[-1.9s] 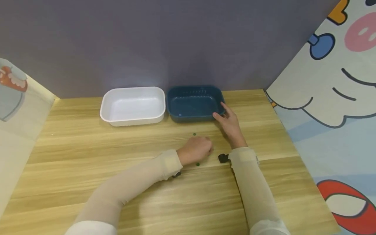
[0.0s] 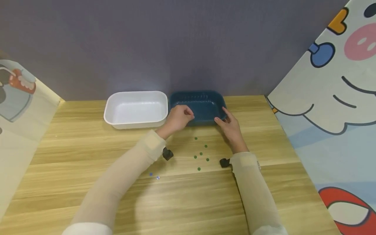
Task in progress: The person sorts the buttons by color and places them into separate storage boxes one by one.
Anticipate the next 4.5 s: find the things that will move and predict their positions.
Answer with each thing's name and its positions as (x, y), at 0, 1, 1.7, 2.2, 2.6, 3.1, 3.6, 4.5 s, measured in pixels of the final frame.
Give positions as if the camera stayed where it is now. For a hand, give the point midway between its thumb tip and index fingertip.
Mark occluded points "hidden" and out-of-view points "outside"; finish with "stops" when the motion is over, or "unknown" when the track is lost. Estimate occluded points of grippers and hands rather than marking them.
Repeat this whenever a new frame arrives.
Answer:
small blue button: (151, 174) (151, 174) (151, 174) (151, 174) (151, 173) hidden hidden (154, 164)
left hand: (195, 117) (189, 114) (168, 148) (152, 171) (151, 175) (151, 176) (153, 174) (155, 165)

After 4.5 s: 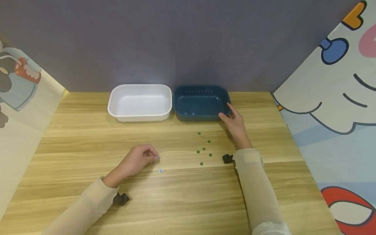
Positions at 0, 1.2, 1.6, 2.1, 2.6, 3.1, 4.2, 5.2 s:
small blue button: (157, 159) (174, 127) (178, 116) (178, 108) (180, 106) (181, 106) hidden hidden
left hand: (158, 159) (175, 128) (179, 117) (179, 107) (180, 105) (181, 105) (171, 135) (164, 171)

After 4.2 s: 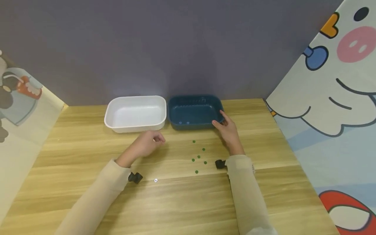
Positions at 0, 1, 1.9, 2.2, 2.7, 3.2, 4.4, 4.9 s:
small blue button: (156, 180) hidden hidden hidden hidden (165, 157) (177, 120) (177, 117)
left hand: (165, 143) (158, 179) (158, 183) (157, 181) (159, 177) (166, 162) (178, 122) (178, 118)

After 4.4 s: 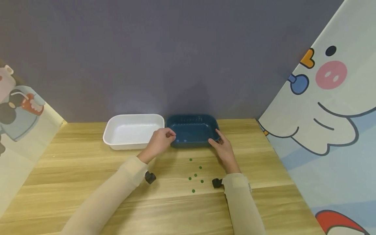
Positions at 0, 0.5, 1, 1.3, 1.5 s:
left hand: (176, 138) (176, 134) (176, 136) (178, 142) (179, 145)

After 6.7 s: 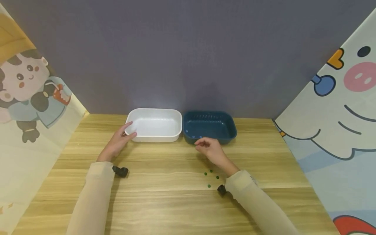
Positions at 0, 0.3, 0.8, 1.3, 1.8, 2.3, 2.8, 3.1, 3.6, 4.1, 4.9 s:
small green button: (196, 146) (193, 142) (192, 140) (186, 135) (175, 132) hidden hidden hidden hidden hidden hidden
small green button: (216, 163) (216, 163) (216, 163) (216, 163) (216, 163) (216, 163) (216, 163) (216, 163) (216, 162) (214, 160) (201, 149)
right hand: (198, 147) (195, 144) (194, 142) (187, 137) (176, 133) (191, 131) (208, 146) (214, 157) (218, 164) (216, 162) (203, 149)

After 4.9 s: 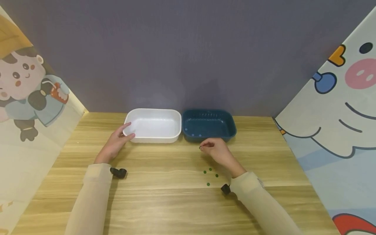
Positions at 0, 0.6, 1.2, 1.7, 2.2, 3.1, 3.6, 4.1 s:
small green button: (200, 148) (188, 136) (178, 131) (174, 136) hidden hidden hidden hidden
right hand: (202, 148) (188, 137) (179, 131) (177, 129) (180, 129) (207, 151) (210, 167) (213, 171)

